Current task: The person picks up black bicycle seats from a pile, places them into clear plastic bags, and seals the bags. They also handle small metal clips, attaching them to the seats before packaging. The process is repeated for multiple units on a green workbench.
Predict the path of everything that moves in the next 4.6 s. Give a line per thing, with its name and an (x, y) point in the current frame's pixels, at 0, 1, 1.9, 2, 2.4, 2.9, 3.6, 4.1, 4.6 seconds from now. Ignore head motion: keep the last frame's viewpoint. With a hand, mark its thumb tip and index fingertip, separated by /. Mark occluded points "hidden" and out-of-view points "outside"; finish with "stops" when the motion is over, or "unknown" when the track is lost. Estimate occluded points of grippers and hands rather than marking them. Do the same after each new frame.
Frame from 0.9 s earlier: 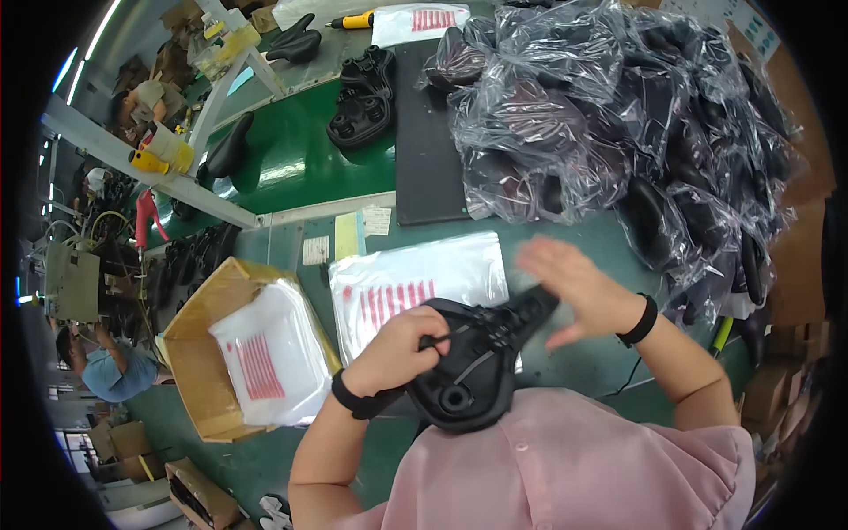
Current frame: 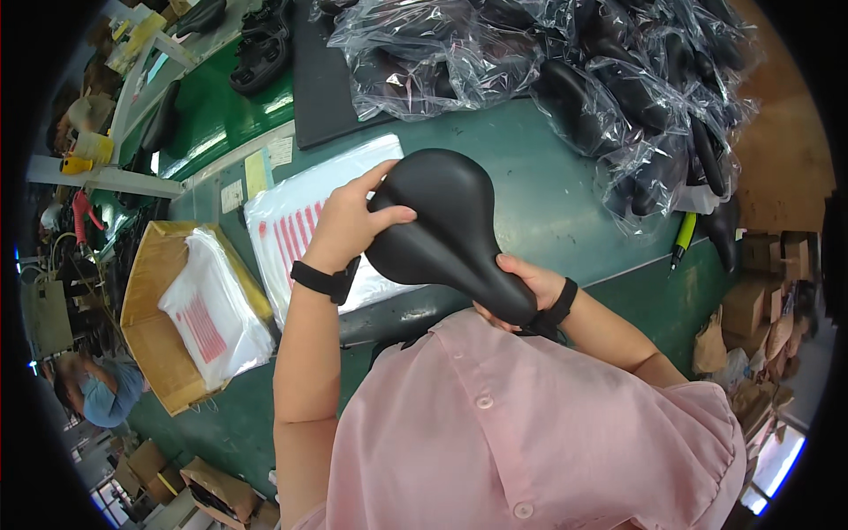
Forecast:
black bicycle seat: (444, 228) (475, 201) (357, 238) (357, 232) (383, 196) (369, 202) outside outside outside
clear plastic bag: (311, 232) (347, 230) (327, 209) (327, 201) (375, 181) (386, 184) outside outside outside
left hand: (413, 214)/(392, 165) (397, 228)/(389, 217) (308, 253)/(312, 246) (323, 262)/(327, 254) (417, 328)/(431, 311) (475, 305)/(480, 304) (392, 308)/(389, 275) (306, 303)/(300, 285) (243, 112)/(246, 115)
right hand: (501, 251)/(475, 288) (487, 237)/(474, 240) (407, 260)/(400, 231) (407, 260)/(401, 230) (404, 238)/(410, 221) (409, 240)/(417, 199) outside (598, 2)/(592, 4) (627, 84)/(622, 86)

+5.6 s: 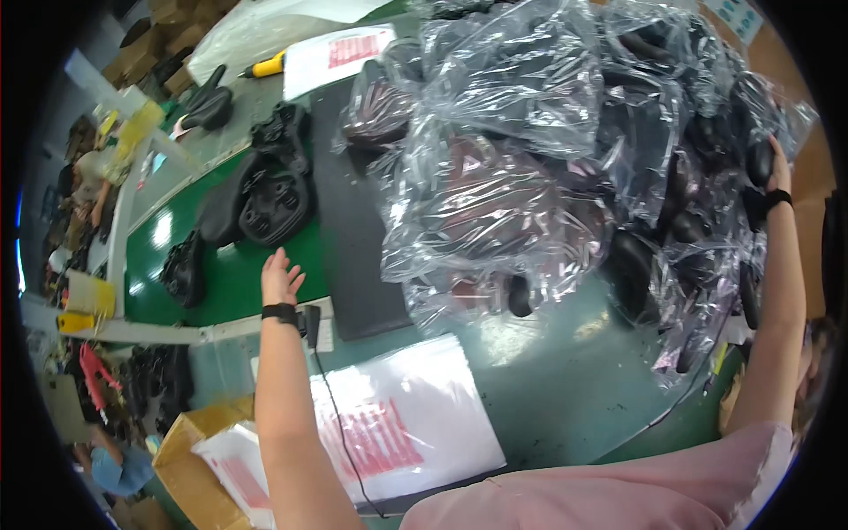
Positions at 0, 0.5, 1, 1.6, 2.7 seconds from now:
bagged dark bicycle seat: (766, 132) (567, 230) (368, 359) (378, 425) (344, 216)
left hand: (282, 246)/(276, 251) (567, 449)/(502, 375) (396, 421)/(397, 419) (378, 429)/(378, 425) (278, 224)/(283, 227)
right hand: (770, 137)/(764, 140) (644, 323)/(636, 280) (414, 351)/(409, 356) (411, 443)/(385, 378) (376, 302)/(376, 298)

